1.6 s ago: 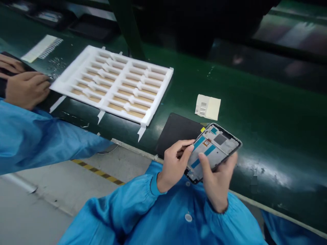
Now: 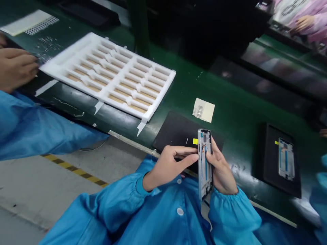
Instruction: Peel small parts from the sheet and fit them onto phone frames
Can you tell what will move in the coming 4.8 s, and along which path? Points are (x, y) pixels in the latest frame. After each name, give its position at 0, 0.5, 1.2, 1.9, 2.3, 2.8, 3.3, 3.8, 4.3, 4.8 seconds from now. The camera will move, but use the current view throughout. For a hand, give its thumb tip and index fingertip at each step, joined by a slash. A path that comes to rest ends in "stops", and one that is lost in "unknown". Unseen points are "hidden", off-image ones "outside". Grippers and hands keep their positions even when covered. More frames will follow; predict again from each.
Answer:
silver phone frame with yellow tab: (205, 163) (202, 164) (203, 178) (175, 201) (191, 203) (215, 219) (222, 151) (221, 141) (143, 133) (129, 128)
left hand: (198, 155)/(201, 151) (195, 159)/(199, 154) (184, 164)/(191, 165) (169, 197)/(171, 185) (188, 207)/(186, 198) (225, 220)/(218, 220) (193, 163)/(194, 154) (187, 163)/(188, 155) (138, 172)/(143, 166) (113, 153)/(121, 148)
right hand: (204, 150)/(207, 134) (206, 155)/(217, 136) (206, 173)/(228, 150) (171, 178)/(173, 150) (180, 183)/(180, 153) (215, 199)/(208, 168) (227, 159)/(230, 135) (222, 136)/(233, 109) (136, 126)/(136, 114) (119, 119)/(125, 104)

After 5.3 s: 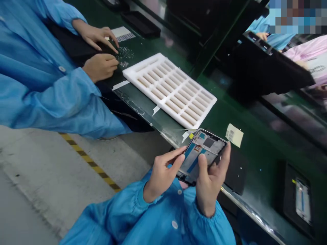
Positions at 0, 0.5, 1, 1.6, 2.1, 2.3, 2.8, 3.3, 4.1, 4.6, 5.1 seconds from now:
silver phone frame with yellow tab: (201, 157) (218, 176) (234, 189) (232, 195) (231, 203) (229, 204) (225, 205) (245, 155) (228, 147) (224, 145) (223, 146)
left hand: (184, 157)/(186, 147) (206, 177)/(208, 171) (220, 179)/(217, 173) (216, 184)/(220, 174) (214, 190)/(217, 179) (212, 191)/(217, 179) (208, 195)/(214, 184) (244, 151)/(239, 141) (223, 141)/(228, 140) (225, 145)/(227, 143) (225, 146)/(226, 146)
right hand: (202, 154)/(226, 142) (222, 172)/(239, 162) (236, 188)/(261, 182) (229, 198)/(259, 193) (225, 204)/(259, 204) (224, 205)/(257, 203) (217, 212)/(250, 214) (245, 175)/(243, 173) (253, 164)/(251, 161) (234, 146)/(235, 147) (226, 149)/(227, 147)

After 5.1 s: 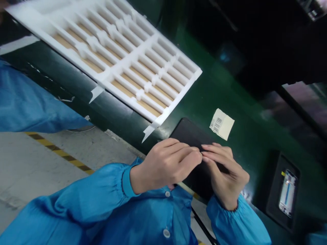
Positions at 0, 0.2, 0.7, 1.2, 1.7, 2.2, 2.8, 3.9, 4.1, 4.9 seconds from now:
silver phone frame with yellow tab: (197, 153) (197, 154) (199, 154) (203, 155) (204, 153) (204, 155) (208, 154) (203, 155) (203, 155) (208, 157)
small thin silver strip: (199, 158) (199, 158) (199, 158) (199, 158) (213, 157) (233, 156) (227, 157) (238, 166) (255, 173) (209, 155)
left hand: (198, 157)/(200, 155) (198, 158)/(199, 157) (196, 156)/(200, 154) (195, 156)/(205, 155) (196, 152)/(203, 148) (200, 152)/(202, 150) (201, 152)/(202, 150) (202, 153)/(202, 155) (202, 153)/(202, 154) (207, 158)/(210, 157)
right hand: (202, 155)/(202, 156) (202, 159)/(201, 157) (201, 156)/(203, 152) (207, 168)/(203, 162) (207, 165)/(204, 164) (233, 160)/(241, 159) (233, 162)/(238, 157) (248, 169)/(244, 164) (257, 172)/(271, 172) (214, 155)/(221, 156)

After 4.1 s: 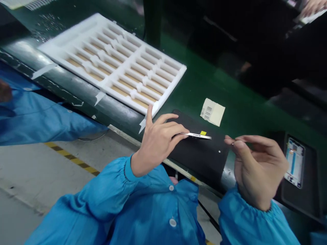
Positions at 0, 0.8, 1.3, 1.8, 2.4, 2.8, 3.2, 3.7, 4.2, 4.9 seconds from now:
silver phone frame with yellow tab: (188, 135) (197, 131) (208, 135) (213, 139) (202, 139) (196, 137) (194, 138) (197, 137) (198, 136) outside
small thin silver strip: (232, 143) (195, 135) hidden hidden hidden hidden hidden hidden hidden hidden
left hand: (186, 133)/(187, 135) (190, 135)/(193, 135) (191, 135)/(192, 136) (194, 135)/(192, 136) (186, 136)/(185, 133) (187, 134)/(186, 133) (184, 138)/(185, 137) (181, 137)/(185, 136) (179, 127)/(181, 124) (42, 95)/(32, 80)
right hand: (233, 140)/(243, 138) (197, 134)/(203, 133) (201, 139)/(210, 131) (206, 141)/(205, 140) (207, 144)/(196, 138) (206, 143)/(194, 136) (202, 147)/(193, 141) (203, 144)/(198, 135) (197, 139)/(197, 139) (88, 53)/(105, 64)

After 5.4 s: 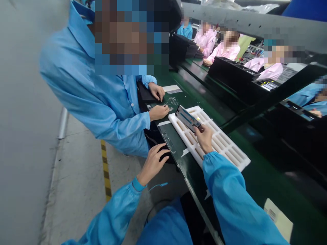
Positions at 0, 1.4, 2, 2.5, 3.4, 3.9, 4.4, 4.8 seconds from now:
silver phone frame with yellow tab: (190, 120) (188, 126) (187, 124) (166, 92) (166, 92) (166, 92) hidden hidden
shallow black tray: outside outside outside outside outside outside outside (298, 173)
left hand: (168, 156)/(170, 152) (161, 173)/(164, 170) (158, 176)/(161, 172) (166, 184)/(169, 181) outside outside outside (285, 242)/(276, 240)
right hand: (194, 126)/(196, 131) (192, 135)/(194, 140) (189, 132)/(191, 134) (226, 185)/(228, 174) outside outside unknown

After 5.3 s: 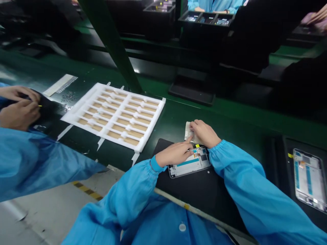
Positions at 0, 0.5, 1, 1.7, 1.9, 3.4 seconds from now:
silver phone frame with yellow tab: (189, 162) (190, 163) (187, 176) (192, 177) (192, 177) (184, 168)
left hand: (194, 153)/(192, 155) (194, 157)/(193, 156) (187, 181)/(192, 169) (189, 179)/(190, 177) (191, 178)/(192, 175) (184, 161)/(189, 160)
right hand: (193, 128)/(191, 131) (208, 122)/(208, 125) (195, 178)/(194, 173) (203, 180)/(201, 181) (204, 180)/(195, 177) (197, 139)/(203, 136)

